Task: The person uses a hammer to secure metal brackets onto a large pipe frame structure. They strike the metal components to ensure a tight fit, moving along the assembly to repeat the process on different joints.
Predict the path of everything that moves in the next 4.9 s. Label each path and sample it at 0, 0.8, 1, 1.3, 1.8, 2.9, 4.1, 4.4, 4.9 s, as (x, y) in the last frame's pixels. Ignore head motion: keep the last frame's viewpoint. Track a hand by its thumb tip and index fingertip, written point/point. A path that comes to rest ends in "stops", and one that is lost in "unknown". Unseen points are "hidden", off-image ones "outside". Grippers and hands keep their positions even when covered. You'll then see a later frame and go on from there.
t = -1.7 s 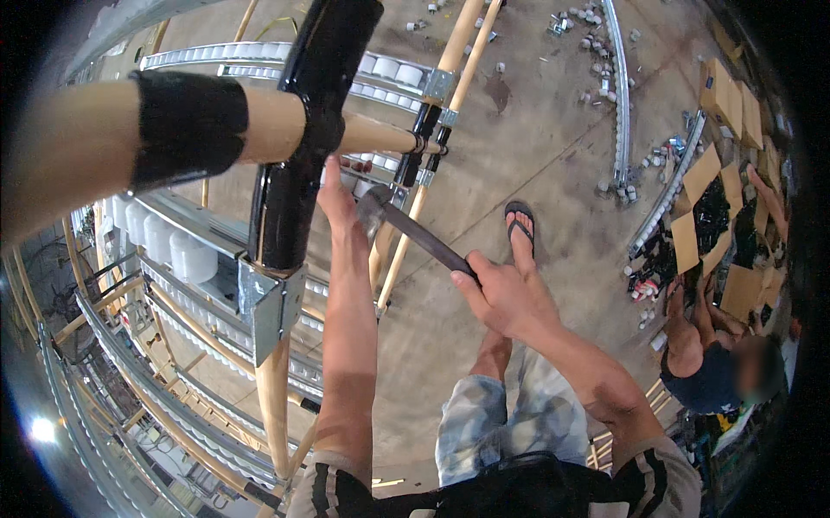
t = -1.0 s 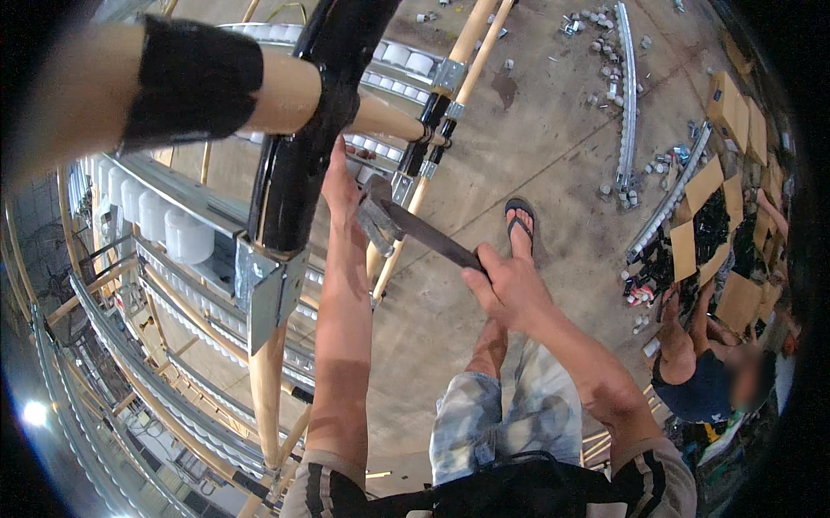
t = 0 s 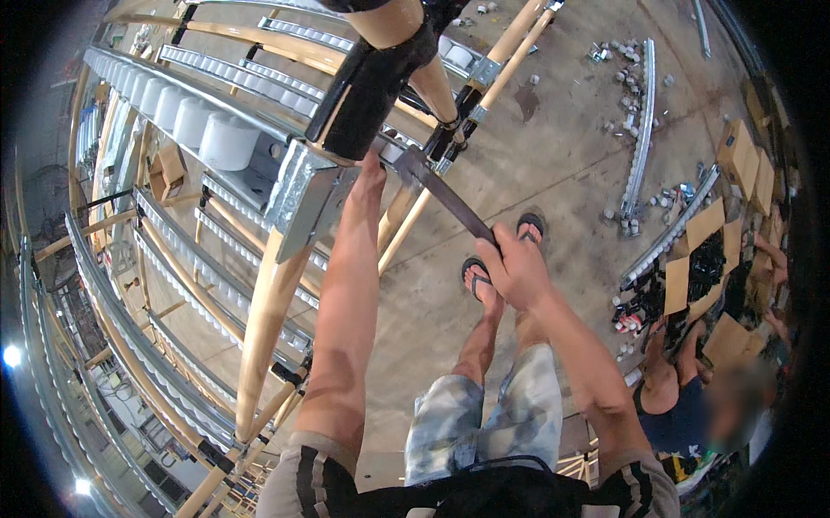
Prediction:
claw hammer with dark handle: (453, 202) (541, 242) (542, 243) (505, 229) (492, 202) (486, 186) (462, 192) (462, 195) (464, 184)
left hand: (367, 112)/(377, 124) (356, 164)/(337, 163) (409, 238)/(399, 233) (416, 234)/(409, 230) (390, 198)/(391, 202) (421, 150)/(422, 156) (424, 155)/(424, 156) stops
right hand: (479, 238)/(492, 244) (554, 274)/(560, 281) (556, 272)/(560, 279) (521, 250)/(530, 255) (506, 218)/(512, 229) (493, 191)/(494, 209) (474, 212)/(486, 216) (475, 213)/(488, 214) (476, 205)/(487, 208)

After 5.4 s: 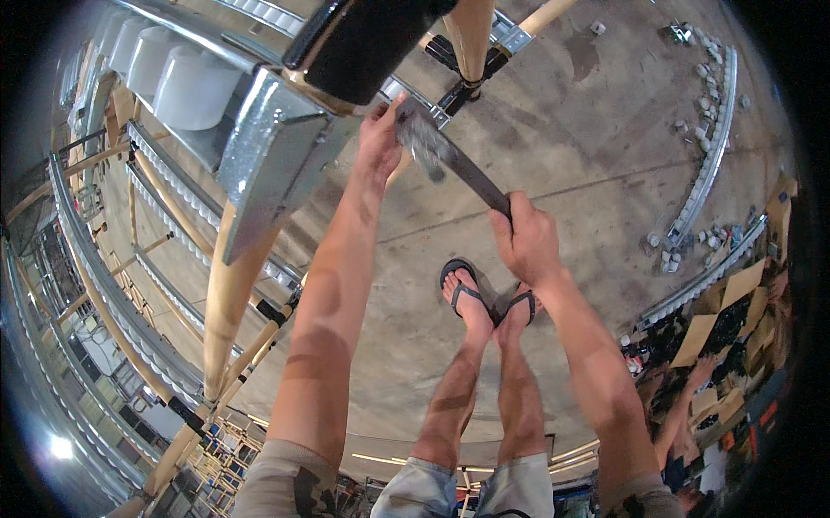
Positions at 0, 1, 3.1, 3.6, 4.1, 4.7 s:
claw hammer with dark handle: (469, 174) (481, 161) (515, 204) (633, 356) (736, 429) hidden
left hand: (402, 96)/(402, 99) (406, 93)/(409, 96) (389, 105)/(381, 114) (484, 320)/(462, 294) outside unknown
right hand: (489, 210)/(508, 215) (495, 196)/(516, 203) (536, 241)/(550, 247) (627, 379)/(616, 393) (718, 455)/(699, 468) unknown

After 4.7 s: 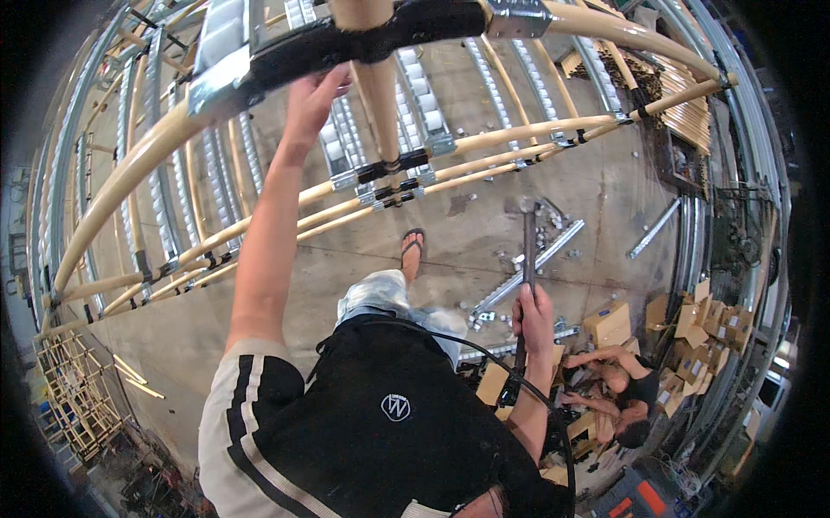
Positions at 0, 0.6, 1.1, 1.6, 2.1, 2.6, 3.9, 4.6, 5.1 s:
claw hammer with dark handle: (529, 262) (481, 176) (493, 159) (498, 174) (510, 177) (516, 187) (505, 191) (526, 188) (505, 177)
left hand: (339, 70)/(343, 66) (398, 85)/(381, 85) (422, 72)/(388, 73) (425, 72)/(384, 71) (428, 75)/(382, 71) (430, 74)/(386, 72) (426, 78)/(395, 76) (424, 76)/(400, 84) (426, 75)/(401, 83)
right hand: (525, 284)/(519, 299) (497, 200)/(509, 209) (510, 189)/(525, 201) (510, 198)/(524, 206) (519, 188)/(535, 200) (510, 190)/(524, 200) (504, 202)/(515, 202) (513, 195)/(525, 197) (509, 199)/(523, 198)

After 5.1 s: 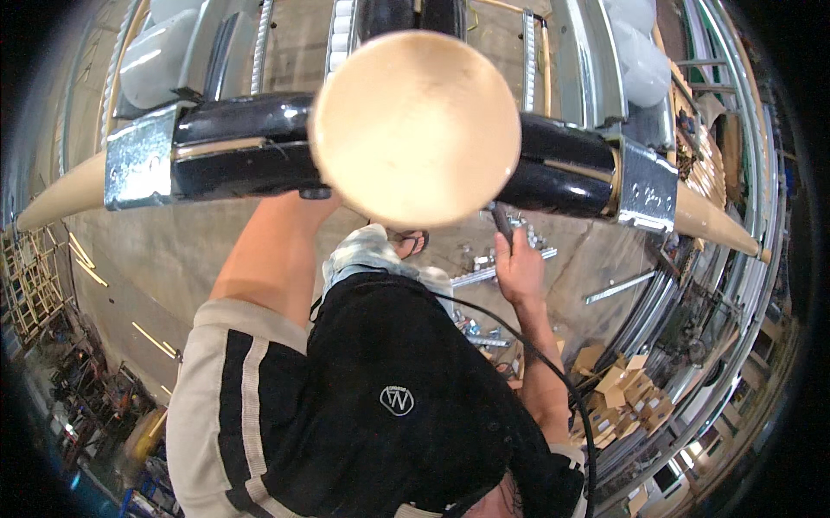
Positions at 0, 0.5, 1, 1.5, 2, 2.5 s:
claw hammer with dark handle: (501, 218) (493, 231) (517, 232) (467, 331) (481, 320) (430, 267)
left hand: (471, 71)/(440, 65) (473, 70)/(433, 52) (462, 69)/(423, 49) (377, 72)/(378, 72) (388, 236)/(381, 227) (388, 198)/(387, 192)
right hand: (494, 242)/(507, 245) (487, 241)/(500, 245) (499, 262)/(501, 271) (460, 337)/(455, 346) (458, 343)/(460, 344) (424, 284)/(422, 290)

